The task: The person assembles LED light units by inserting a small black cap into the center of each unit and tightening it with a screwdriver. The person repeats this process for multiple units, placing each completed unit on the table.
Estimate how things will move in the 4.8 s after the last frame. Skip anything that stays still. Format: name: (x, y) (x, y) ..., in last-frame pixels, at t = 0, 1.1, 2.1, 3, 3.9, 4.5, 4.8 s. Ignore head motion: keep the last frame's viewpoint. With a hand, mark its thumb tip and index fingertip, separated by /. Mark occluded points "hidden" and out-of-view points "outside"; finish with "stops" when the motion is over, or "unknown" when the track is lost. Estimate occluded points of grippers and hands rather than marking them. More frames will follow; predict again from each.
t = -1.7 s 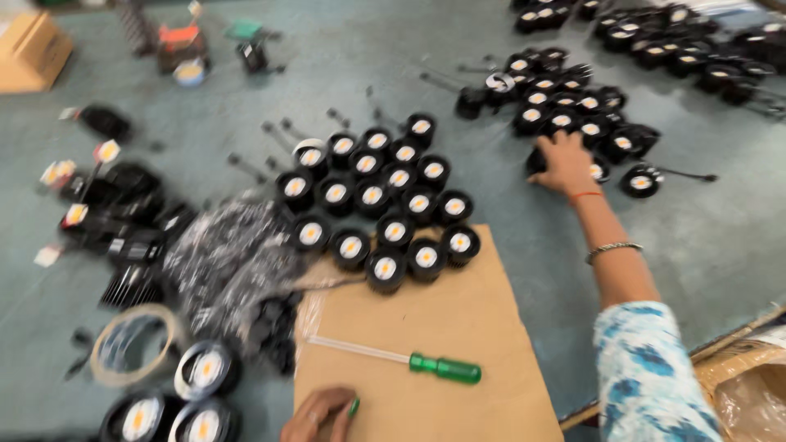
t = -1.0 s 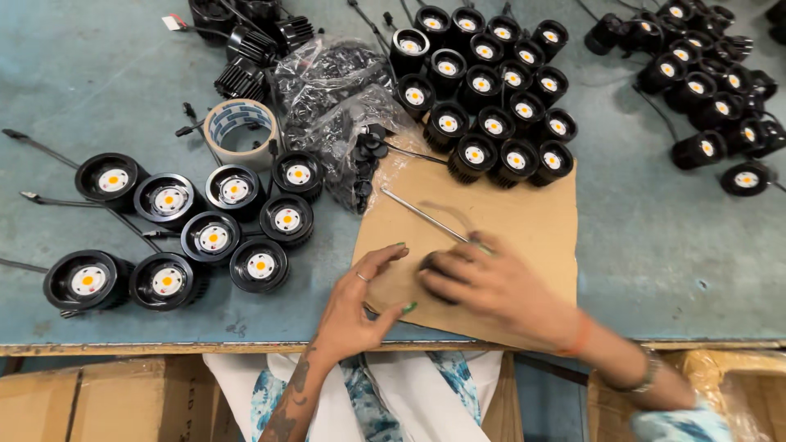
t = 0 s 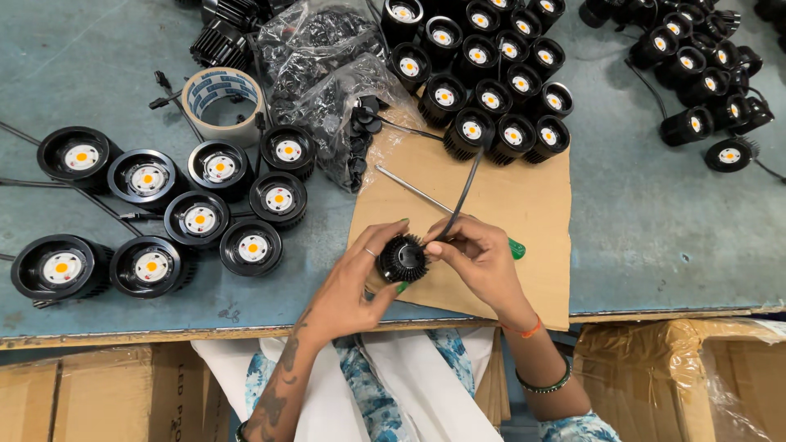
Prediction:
small round black cap: hidden hidden hidden (432, 226) (427, 250) (420, 251) (419, 250)
left hand: (402, 292)/(405, 225) (407, 284)/(415, 258) (410, 283)/(417, 259) (410, 282)/(417, 260) (412, 280)/(422, 257) (409, 281)/(418, 265) (406, 284)/(416, 268)
right hand: (432, 247)/(429, 240) (429, 297)/(417, 284) (426, 196)/(416, 187) (441, 244)/(426, 229) (442, 256)/(427, 241) (432, 260)/(415, 244) (432, 263)/(415, 243)

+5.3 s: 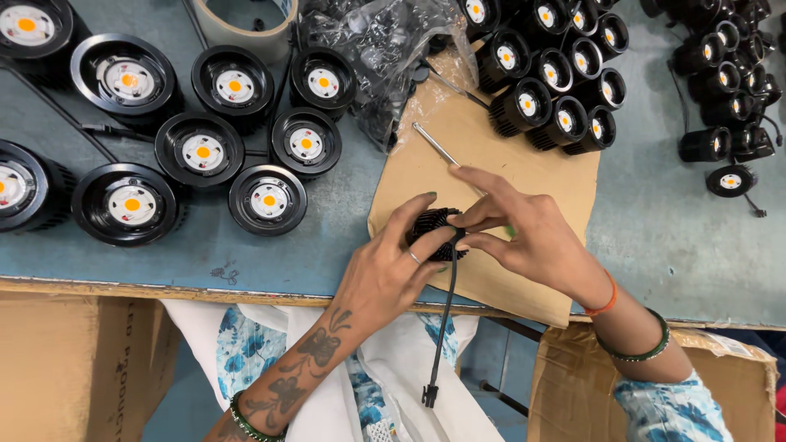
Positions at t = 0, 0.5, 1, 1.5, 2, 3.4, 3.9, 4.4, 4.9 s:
black finned LED light unit with cable: (436, 236) (420, 233) (419, 232) (422, 229) (424, 231) (432, 230) stops
green-handled screwdriver: (479, 189) (479, 189) (583, 176) (649, 238) (622, 224) (657, 255) (654, 242) (603, 214) (650, 202)
left hand: (437, 267)/(446, 230) (431, 265)/(445, 236) (445, 268)/(456, 239) (458, 243)/(457, 227) (455, 247)/(463, 221) (451, 248)/(454, 224) (456, 250)/(462, 222) (445, 266)/(454, 169) (442, 272)/(464, 203)
right hand: (466, 245)/(459, 175) (495, 221)/(510, 180) (566, 212)/(561, 191) (607, 211)/(565, 245) (544, 204)/(522, 243) (571, 241)/(567, 265) (582, 226)/(554, 259) (521, 207)/(512, 240) (586, 191)/(574, 231)

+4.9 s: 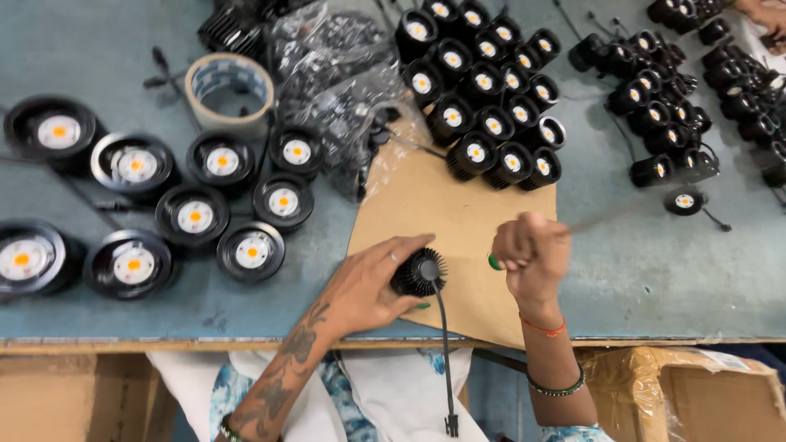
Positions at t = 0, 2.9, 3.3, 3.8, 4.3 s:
black finned LED light unit with cable: (419, 273) (559, 74) stops
black finned LED light unit with cable: (587, 54) (625, 70) (587, 186) (436, 282) (437, 278)
green-handled screwdriver: (583, 223) (439, 222) stops
left hand: (417, 306)/(428, 241) (363, 237)/(366, 228) (397, 267)/(396, 236) (416, 298)/(417, 244) (427, 296)/(419, 238)
right hand: (532, 220)/(531, 256) (621, 65)/(627, 49) (579, 183)/(568, 158) (456, 232)/(448, 211) (443, 244)/(442, 241)

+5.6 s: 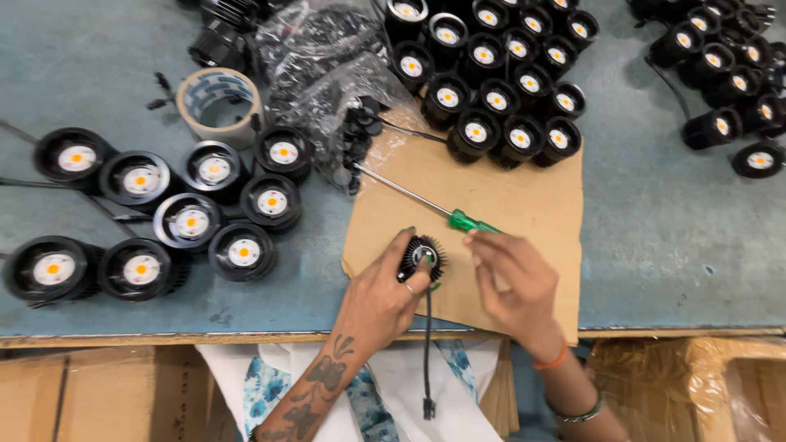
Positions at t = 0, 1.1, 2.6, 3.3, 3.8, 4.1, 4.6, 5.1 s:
small round black cap: hidden (501, 216) (432, 248) (425, 250) stops
left hand: (419, 287)/(427, 267) (419, 282)/(427, 260) (420, 281)/(427, 269) (417, 283)/(426, 268) (417, 283)/(428, 266) (423, 281)/(413, 250) (420, 281)/(418, 248) (415, 284)/(414, 261)
right hand: (482, 256)/(472, 241) (510, 219)/(490, 212) (446, 259)/(429, 241) (442, 259)/(422, 248) (444, 260)/(426, 254) (443, 259)/(431, 253) (446, 264)/(431, 259) (451, 253)/(449, 211)

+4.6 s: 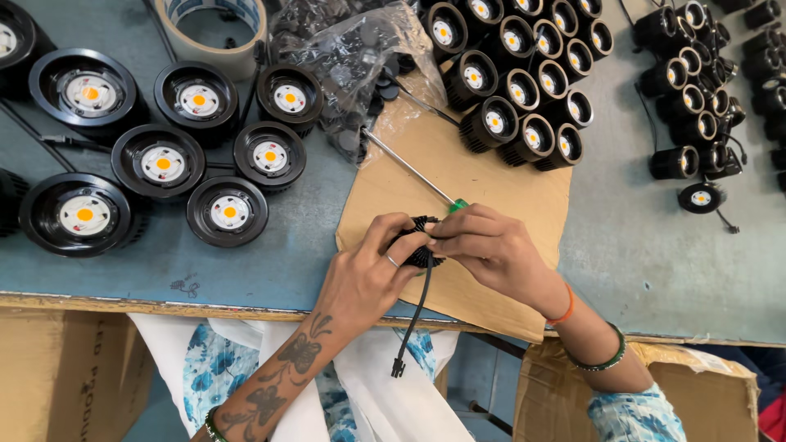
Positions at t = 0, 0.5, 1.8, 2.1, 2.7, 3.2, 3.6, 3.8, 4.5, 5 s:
green-handled screwdriver: (445, 196) (445, 196) (445, 196) (445, 196) (618, 239) (640, 233) (610, 255) (593, 236) (600, 237) (590, 255)
left hand: (415, 268)/(423, 235) (411, 271)/(415, 248) (407, 272)/(419, 240) (405, 272)/(414, 243) (415, 272)/(420, 244) (417, 271)/(422, 246) (419, 272)/(422, 245) (423, 271)/(426, 245) (424, 250)/(441, 228) (409, 247)/(429, 228)
right hand: (447, 255)/(435, 249) (453, 245)/(459, 201) (424, 246)/(427, 244) (472, 232)/(484, 212) (563, 241)/(539, 249) (609, 220)/(574, 220) (585, 230)/(526, 262) (552, 215)/(505, 255) (562, 213)/(515, 255) (571, 239)/(532, 274)

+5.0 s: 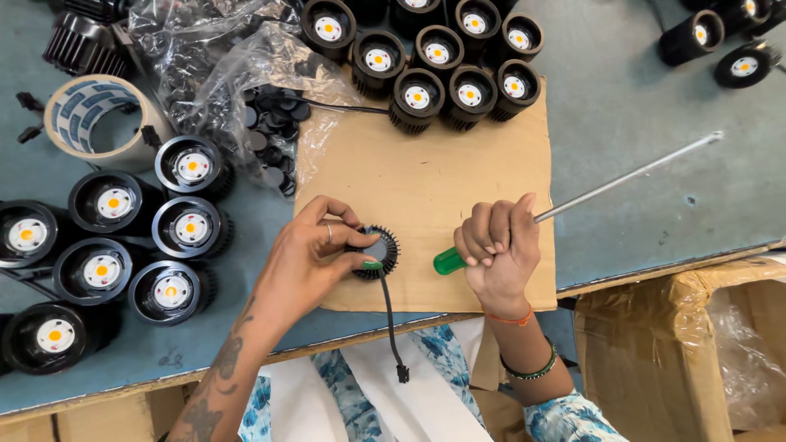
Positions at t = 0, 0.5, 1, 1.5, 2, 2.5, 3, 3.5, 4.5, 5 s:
black finned LED light unit with cable: (373, 252) (377, 252) (383, 251) (387, 248) (383, 249) (369, 238) (354, 244) (351, 245) (358, 244) (358, 244)
green-handled screwdriver: (559, 207) (572, 213) (566, 214) (593, 278) (560, 188) (406, 214) (385, 219) (383, 218) (394, 215) (403, 205)
small round black cap: (375, 248) (383, 247) (390, 243) (395, 241) (392, 244) (371, 234) (348, 240) (344, 243) (356, 243) (361, 241)
left hand: (363, 259)/(377, 235) (382, 263)/(379, 240) (387, 257)/(386, 235) (394, 257)/(386, 238) (391, 259)/(386, 236) (357, 242)/(374, 219) (332, 251)/(353, 223) (327, 252)/(347, 226) (342, 250)/(358, 232) (346, 250)/(366, 228)
right hand: (537, 195)/(506, 246) (525, 204)/(482, 256) (523, 198)/(489, 236) (575, 227)/(526, 267) (501, 176)/(485, 219) (386, 265)/(383, 213) (363, 276)/(368, 228) (360, 277)/(369, 231) (370, 262)/(372, 228) (372, 245)/(380, 225)

